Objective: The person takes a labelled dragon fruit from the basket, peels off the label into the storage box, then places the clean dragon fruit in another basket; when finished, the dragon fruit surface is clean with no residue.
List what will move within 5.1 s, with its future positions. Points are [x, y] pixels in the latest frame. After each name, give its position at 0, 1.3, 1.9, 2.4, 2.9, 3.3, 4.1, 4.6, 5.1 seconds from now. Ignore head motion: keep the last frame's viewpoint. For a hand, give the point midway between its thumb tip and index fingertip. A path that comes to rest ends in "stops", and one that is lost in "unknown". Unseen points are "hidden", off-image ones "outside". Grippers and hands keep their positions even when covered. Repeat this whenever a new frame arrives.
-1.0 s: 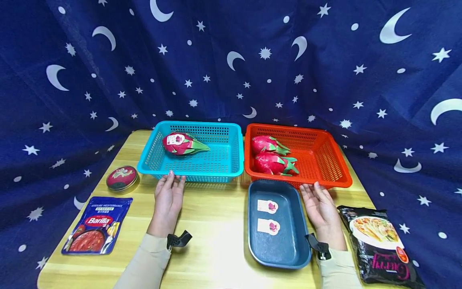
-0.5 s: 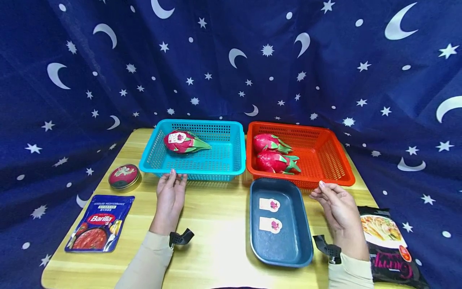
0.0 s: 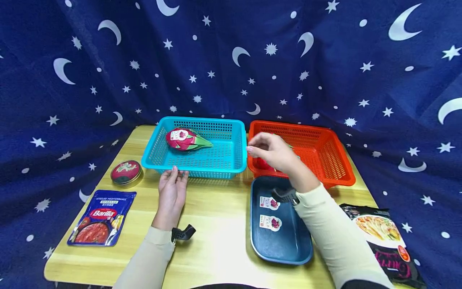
pink dragon fruit: [185, 140] [183, 140] [194, 124] [202, 180] [208, 202] stops
white and pink fruit label: [178, 135] [177, 133] [186, 115] [195, 171] [197, 196] [202, 206] [207, 197] [208, 199] hidden
left hand: [175, 169] [174, 170] [176, 170] [176, 170] [177, 169] [177, 169] [207, 193] [216, 203] [216, 204]
right hand: [253, 149] [196, 142] [209, 125] [226, 177] [225, 200] [228, 205] [233, 203] [221, 194] unknown

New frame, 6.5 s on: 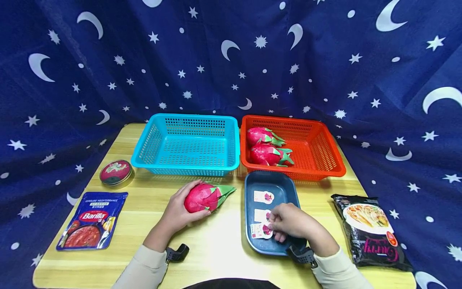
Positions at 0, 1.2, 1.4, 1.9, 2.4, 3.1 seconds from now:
pink dragon fruit: [204, 198] [204, 198] [204, 199] [201, 200] [240, 178] [305, 146]
left hand: [209, 198] [208, 199] [207, 201] [203, 204] [240, 182] [310, 145]
right hand: [275, 231] [315, 175] [318, 174] stops

